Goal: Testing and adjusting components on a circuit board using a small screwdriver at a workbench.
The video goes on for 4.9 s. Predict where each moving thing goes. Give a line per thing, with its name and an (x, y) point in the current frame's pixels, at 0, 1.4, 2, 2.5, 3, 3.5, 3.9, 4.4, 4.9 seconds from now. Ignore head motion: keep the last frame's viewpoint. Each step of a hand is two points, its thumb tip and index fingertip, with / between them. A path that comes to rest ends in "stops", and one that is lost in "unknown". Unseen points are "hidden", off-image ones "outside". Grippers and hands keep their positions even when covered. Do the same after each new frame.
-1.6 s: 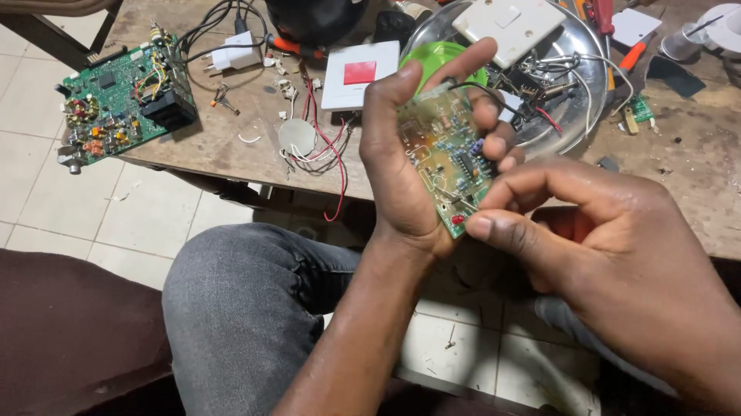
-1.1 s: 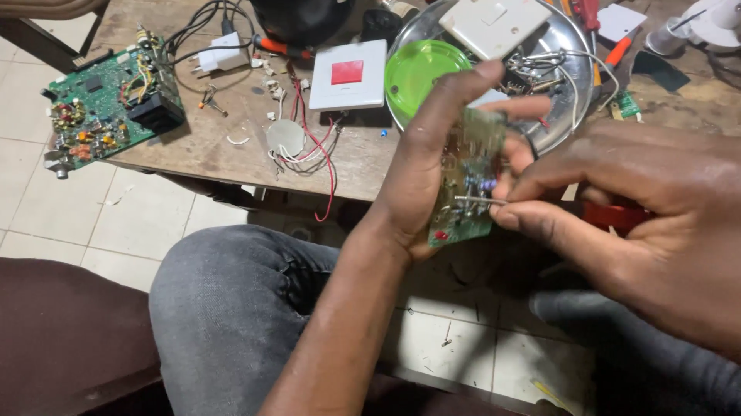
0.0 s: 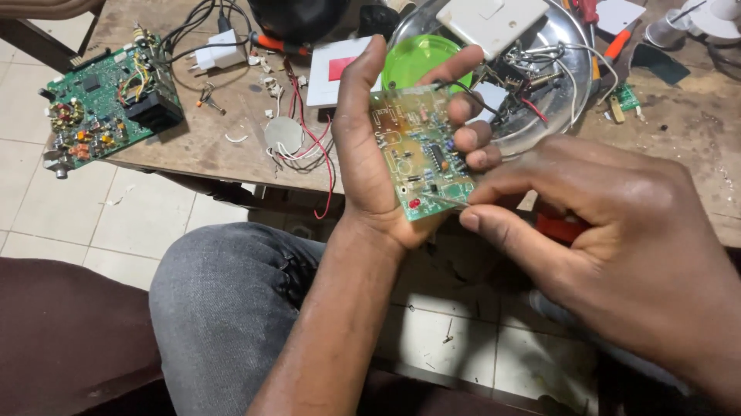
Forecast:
small green circuit board with red LED: (421, 150) (471, 188) (425, 144) (454, 160) (474, 167) (480, 170) (544, 306) (559, 278) (557, 265)
orange and grey precision screwdriver: (527, 220) (532, 218) (519, 212) (526, 211) (513, 210) (531, 197) (655, 175) (627, 119) (618, 105)
left hand: (377, 40)/(480, 56) (492, 74)/(561, 135) (368, 41)/(446, 41) (436, 37)/(535, 65) (458, 56)/(558, 92) (466, 62)/(571, 86) (615, 227)/(638, 265) (639, 201)/(616, 243) (587, 151)/(615, 223)
right hand: (470, 218)/(482, 197) (484, 215)/(483, 219) (459, 208)/(472, 191) (475, 209)/(481, 206) (475, 209)/(466, 201) (497, 203)/(499, 189) (587, 210)/(602, 201) (574, 130)/(566, 110) (600, 109)/(590, 78)

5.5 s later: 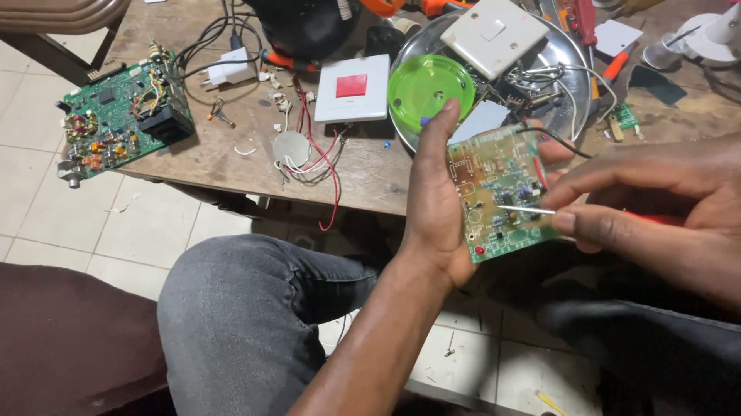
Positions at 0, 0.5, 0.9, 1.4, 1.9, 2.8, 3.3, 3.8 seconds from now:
small green circuit board with red LED: (500, 191) (491, 184) (439, 154) (415, 159) (429, 175) (412, 174) (438, 181) (425, 177)
orange and grey precision screwdriver: (602, 216) (566, 224) (509, 244) (487, 267) (487, 267) (603, 133) (581, 143) (581, 143)
left hand: (456, 103)/(556, 152) (452, 120)/(517, 111) (386, 101)/(464, 59) (349, 105)/(434, 51) (375, 124)/(458, 85) (375, 93)/(407, 101) (413, 101)/(447, 114) (401, 100)/(440, 112)
right hand: (559, 216)/(546, 207) (526, 222)/(524, 213) (481, 207)/(478, 213) (461, 219)/(455, 234) (469, 235)/(475, 256) (587, 144)/(600, 124) (546, 126)/(567, 106) outside

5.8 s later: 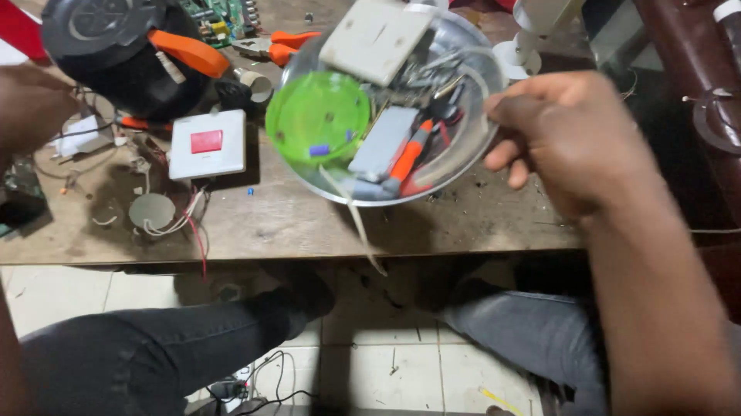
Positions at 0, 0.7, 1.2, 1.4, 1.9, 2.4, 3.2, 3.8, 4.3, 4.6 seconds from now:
small green circuit board with red LED: hidden hidden hidden hidden (237, 243) (239, 238) (264, 251) (274, 256) stops
orange and grey precision screwdriver: (141, 122) (141, 122) (169, 110) (192, 99) (326, 227) (332, 248) (420, 124) (375, 153) stops
orange and grey precision screwdriver: (444, 88) (444, 88) (444, 88) (444, 88) (444, 88) (444, 88) (444, 88) (444, 88) (455, 87) (460, 99)
round steel dish of parts: (388, 106) (326, 145) (332, 147) (327, 142) stops
left hand: (65, 132)/(73, 113) (115, 135)/(108, 119) unknown
right hand: (488, 110)/(480, 123) (400, 145)/(401, 166) (390, 137)/(385, 151) (319, 142)/(312, 164) (309, 238)/(297, 230) (315, 261)/(333, 253) (418, 139)/(423, 139) (408, 153)/(412, 156) (438, 96)/(464, 143) (460, 121)/(461, 142)

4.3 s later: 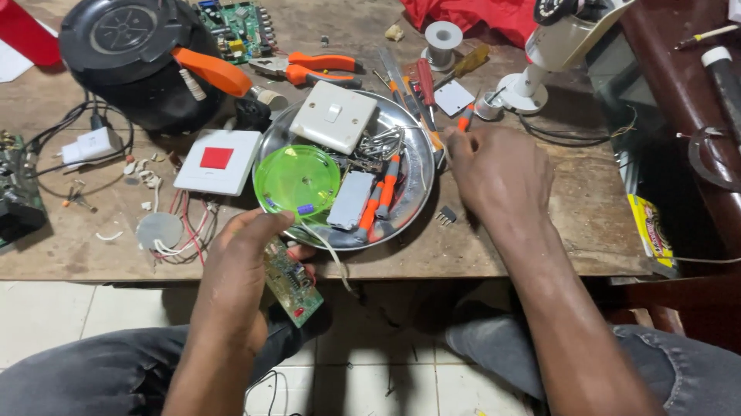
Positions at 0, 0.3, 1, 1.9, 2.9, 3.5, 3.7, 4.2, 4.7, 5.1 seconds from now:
small green circuit board with red LED: (292, 281) (292, 280) (257, 261) (242, 256) (269, 257) (240, 246) (247, 248) (253, 245) (240, 250) (260, 249)
orange and grey precision screwdriver: (465, 119) (469, 131) (363, 217) (376, 270) (355, 274) (327, 312) (327, 310) (336, 313) (327, 304) (339, 321)
left hand: (289, 213)/(285, 213) (290, 212)/(288, 210) (187, 178)/(214, 168) (138, 180)/(248, 156) (186, 182)/(267, 167) (153, 189)/(222, 157) (167, 191)/(231, 159) (185, 196)/(246, 165) (164, 215)/(204, 163) (223, 220)/(273, 178)
right hand: (450, 127)/(474, 173) (471, 152)/(470, 172) (396, 218)/(378, 205) (384, 284)/(385, 279) (344, 278)/(353, 291) (308, 298)/(309, 319) (303, 309)/(316, 305) (308, 304)/(322, 312) (311, 296)/(329, 324) (302, 301)/(318, 312)

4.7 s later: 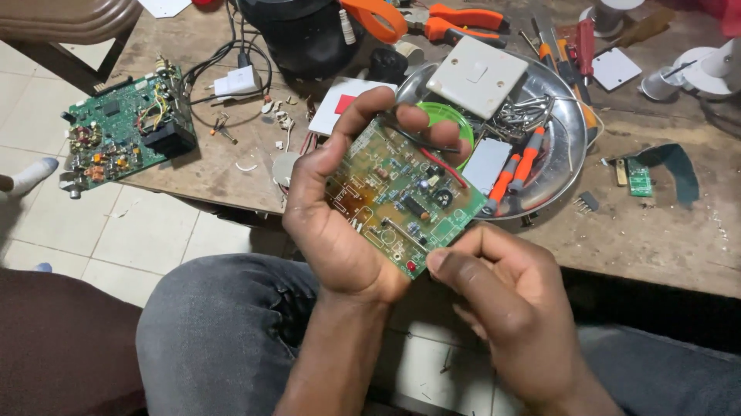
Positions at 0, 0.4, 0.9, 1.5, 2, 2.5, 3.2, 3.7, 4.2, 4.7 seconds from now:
small green circuit board with red LED: (402, 194) (419, 197) (446, 225) (510, 378) (535, 335) (405, 198) (419, 203) (422, 209) stops
orange and grey precision screwdriver: (452, 269) (473, 288) (542, 201) (530, 235) (592, 211) (510, 257) (489, 255) (482, 267) (484, 263) (481, 270)
left hand: (338, 147)/(388, 98) (394, 160)/(443, 126) (337, 125)/(476, 122) (426, 239)/(498, 264) (460, 171)/(620, 299) (303, 110)/(411, 118) (325, 117)/(429, 124) (354, 109)/(451, 134) (352, 107)/(453, 130) (364, 106)/(458, 135)
right hand: (438, 257)/(453, 289) (439, 259)/(452, 274) (541, 182)/(551, 183) (500, 276)/(465, 261) (579, 153)/(523, 202) (475, 263)/(482, 254) (464, 246)/(466, 259) (441, 267)/(461, 266) (440, 262)/(460, 265) (439, 269)/(462, 266)

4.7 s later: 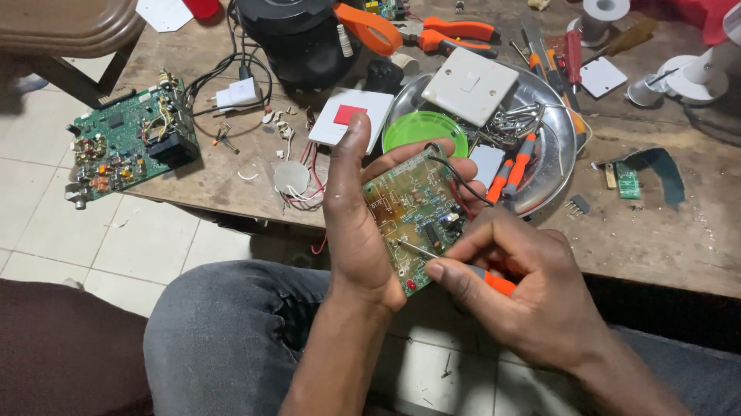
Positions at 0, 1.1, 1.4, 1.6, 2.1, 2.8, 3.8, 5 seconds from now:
orange and grey precision screwdriver: (475, 273) (460, 278) (465, 275) (457, 274) (467, 273) (474, 270) (472, 272) (485, 268)
left hand: (360, 119)/(450, 144) (306, 133)/(429, 132) (332, 133)/(426, 137) (359, 134)/(434, 139) (349, 136)/(416, 139) (354, 147)/(411, 139) (365, 161)/(402, 143) (384, 158)/(416, 145)
right hand: (435, 273)/(457, 270) (432, 268)/(456, 276) (435, 266)/(455, 277) (429, 268)/(447, 282) (433, 266)/(442, 268) (447, 266)/(455, 262) (443, 263)/(452, 262) (450, 255)/(462, 269)

